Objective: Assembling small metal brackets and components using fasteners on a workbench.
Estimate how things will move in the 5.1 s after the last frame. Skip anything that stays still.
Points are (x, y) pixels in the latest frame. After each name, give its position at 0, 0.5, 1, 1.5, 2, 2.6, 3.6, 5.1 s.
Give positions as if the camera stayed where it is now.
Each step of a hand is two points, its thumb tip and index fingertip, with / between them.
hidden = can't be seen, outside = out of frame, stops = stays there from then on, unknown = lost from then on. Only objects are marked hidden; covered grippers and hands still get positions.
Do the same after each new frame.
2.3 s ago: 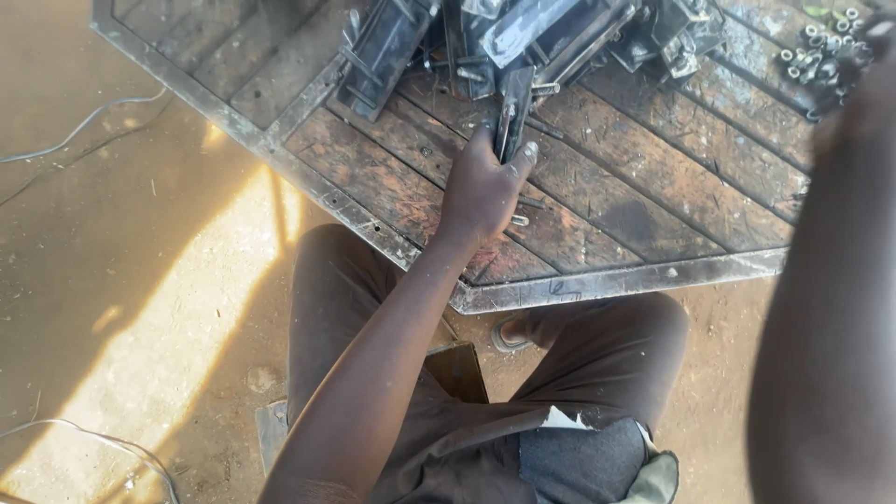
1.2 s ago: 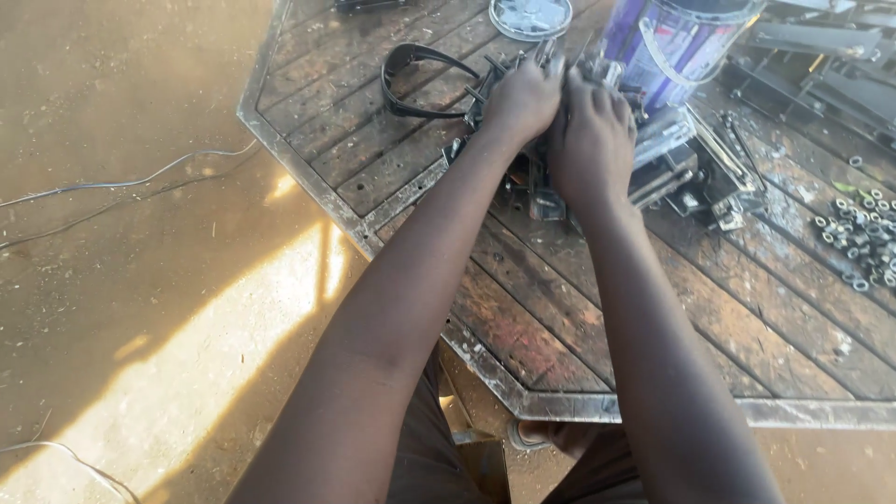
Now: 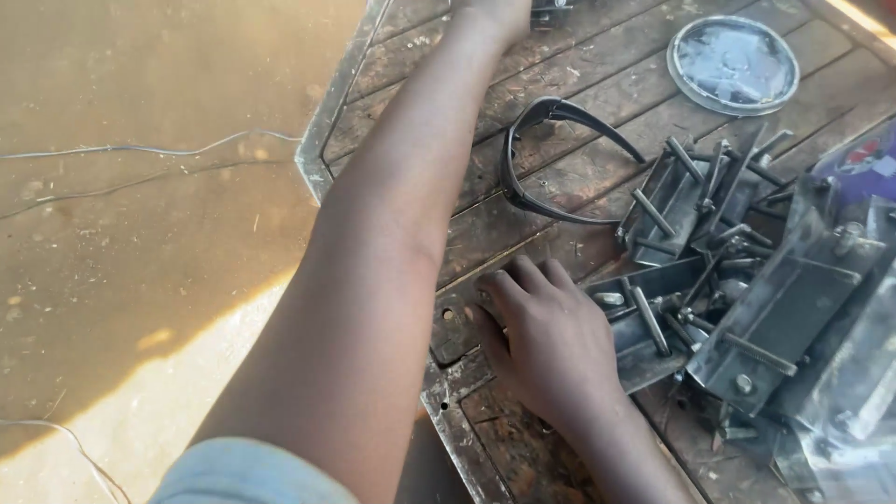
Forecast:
shiny steel bracket assembly: hidden outside (598, 140) (741, 459) outside (751, 488) stops
right hand: (475, 311)/(491, 298) (466, 313)/(483, 306) (643, 404)/(673, 323) outside outside outside outside outside

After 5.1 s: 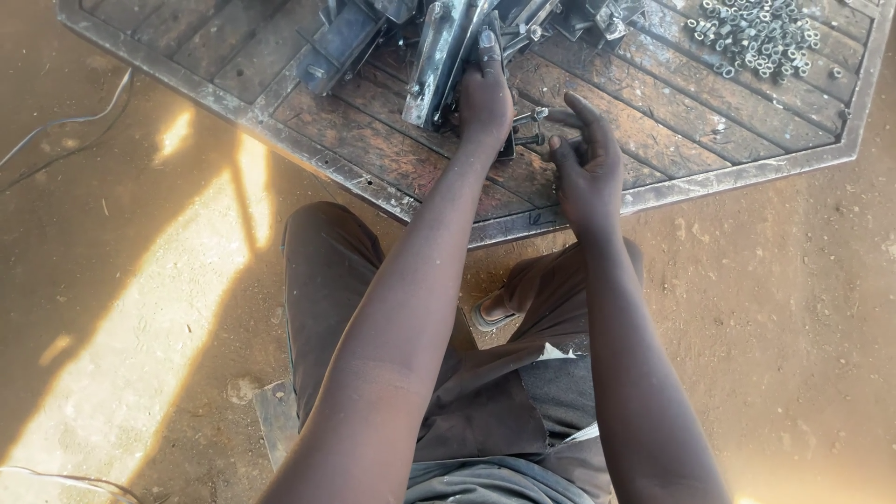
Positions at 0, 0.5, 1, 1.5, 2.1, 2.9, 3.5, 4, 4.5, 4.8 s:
steel angle bracket: (497, 95) (498, 93) (497, 92) (503, 77) (518, 73) stops
left hand: (486, 36)/(511, 81) (486, 36)/(511, 82) (485, 39)/(516, 73) (500, 36)/(514, 65) (518, 41)/(516, 73) (525, 41)/(519, 75) (524, 43)/(521, 76) (519, 44)/(520, 73) stops
right hand: (556, 141)/(567, 98) (565, 118)/(561, 114) (536, 128)/(537, 145) (563, 98)/(558, 131) (599, 117)/(570, 69) (571, 122)/(561, 113) (553, 105)/(569, 123) (562, 125)/(556, 113) (563, 126)/(564, 120) (555, 99)/(567, 134)

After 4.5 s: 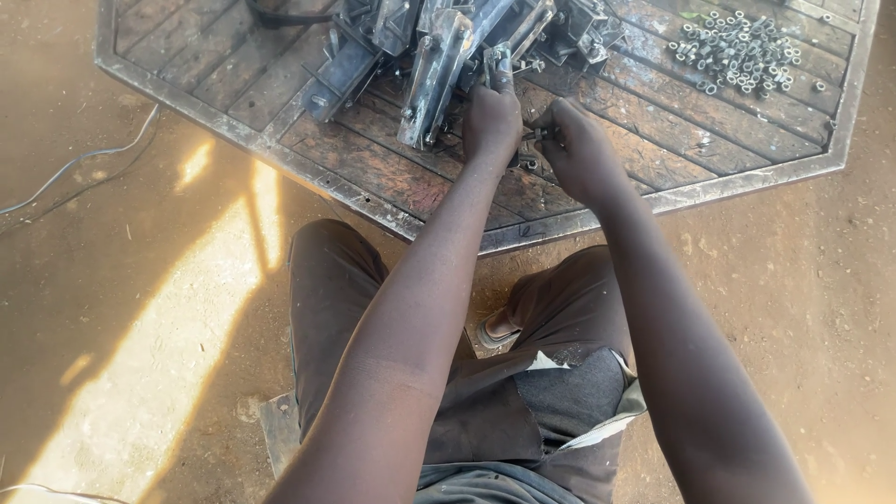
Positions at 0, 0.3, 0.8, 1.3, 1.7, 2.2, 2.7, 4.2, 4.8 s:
steel angle bracket: (500, 98) (498, 99) (498, 99) (496, 96) (495, 102) (492, 105) (480, 113) (537, 119) (532, 116)
left hand: (499, 68)/(506, 95) (497, 63)/(501, 96) (496, 62)/(502, 100) (496, 60)/(499, 96) (489, 63)/(502, 97) (497, 70)/(508, 100) (475, 81)/(489, 93) (547, 97)/(526, 110) (538, 92)/(523, 112)
right hand: (543, 143)/(542, 137) (534, 118)/(548, 150) (529, 133)/(549, 143) (539, 138)/(548, 137) (529, 114)/(551, 153) (519, 122)/(537, 141) (536, 91)/(538, 124) (581, 82)/(573, 105) (586, 106)/(580, 101)

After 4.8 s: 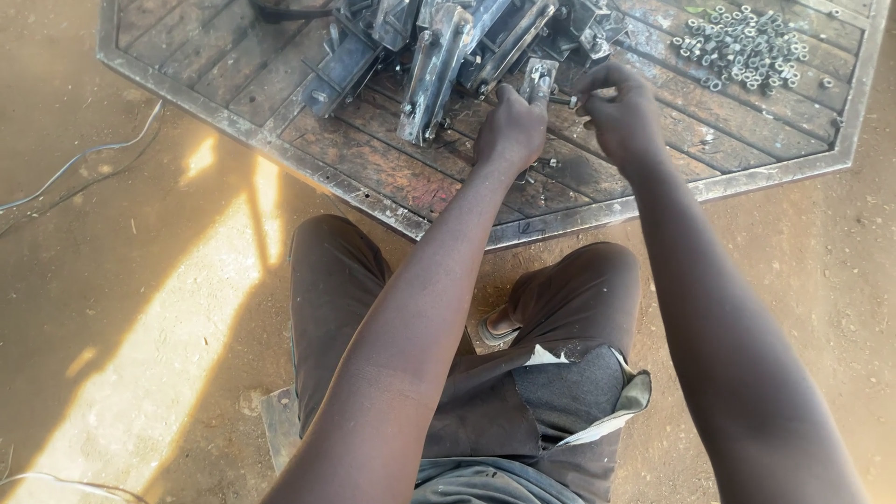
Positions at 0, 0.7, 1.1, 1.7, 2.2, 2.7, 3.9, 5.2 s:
steel angle bracket: (531, 112) (526, 111) (526, 111) (524, 111) (524, 112) (525, 112) (496, 118) (494, 119)
left hand: (537, 87)/(522, 108) (533, 84)/(518, 104) (532, 83)/(516, 103) (530, 85)/(515, 103) (534, 81)/(520, 104) (531, 86)/(520, 105) (498, 74)/(504, 113) (493, 87)/(505, 114)
right hand: (585, 101)/(579, 97) (563, 103)/(565, 98) (565, 109)/(563, 99) (567, 106)/(571, 100) (574, 87)/(571, 97) (569, 107)/(571, 94) (559, 90)/(537, 60) (581, 66)/(541, 54)

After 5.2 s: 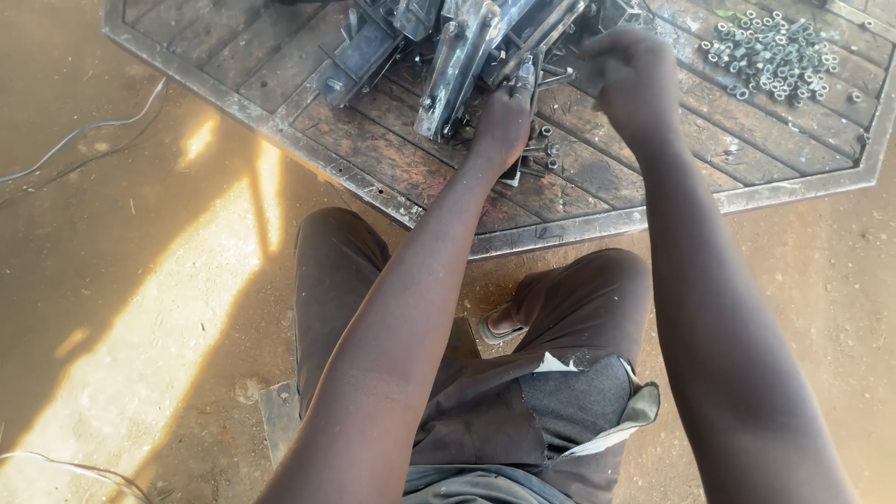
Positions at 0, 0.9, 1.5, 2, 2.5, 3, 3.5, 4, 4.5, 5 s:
left hand: (522, 86)/(533, 115) (525, 74)/(527, 114) (528, 67)/(540, 113) (538, 66)/(546, 121) (534, 73)/(545, 118) (538, 67)/(547, 122) (534, 69)/(544, 113) (536, 68)/(543, 117) (538, 74)/(549, 117) (513, 75)/(546, 98)
right hand: (620, 70)/(578, 55) (564, 104)/(560, 90) (552, 127)/(563, 164) (551, 140)/(569, 166) (554, 154)/(574, 159) (558, 140)/(571, 168) (553, 153)/(574, 158) (554, 141)/(572, 170) (547, 154)/(573, 162) (572, 138)/(590, 142)

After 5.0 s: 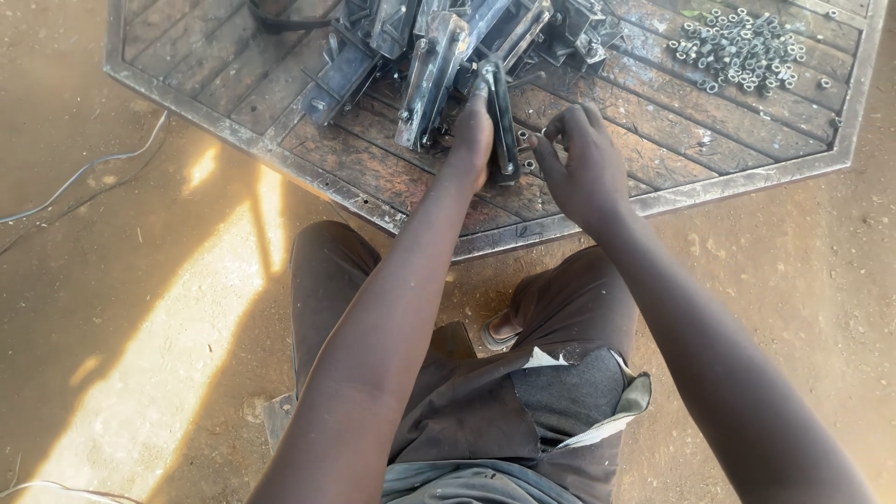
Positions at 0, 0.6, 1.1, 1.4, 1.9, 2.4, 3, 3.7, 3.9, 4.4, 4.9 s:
steel angle bracket: (497, 122) (559, 90) (569, 104) (568, 105) (534, 104) (514, 118) (550, 106) (566, 113) (563, 122) (585, 106) (585, 83)
narrow steel plate with two bolts: hidden hidden hidden (596, 101) (588, 116) (612, 104) (596, 106) (623, 120) (622, 119) (623, 117) (620, 105)
left hand: (479, 85)/(514, 105) (550, 89)/(567, 78) (563, 101)/(574, 98) (557, 87)/(577, 92) (516, 80)/(527, 98) (508, 87)/(520, 106) (539, 66)/(546, 60) (523, 46)/(506, 69) (514, 60)/(510, 72) (498, 86)/(501, 73) (542, 58)/(503, 49)
right hand: (535, 139)/(552, 142) (543, 124)/(567, 122) (568, 136)/(578, 112) (613, 72)/(616, 100) (583, 113)/(593, 112) (613, 59)/(600, 83) (558, 71)/(591, 97) (610, 73)/(616, 77) (591, 77)/(594, 83) (640, 53)/(638, 57) (634, 17)/(614, 17)

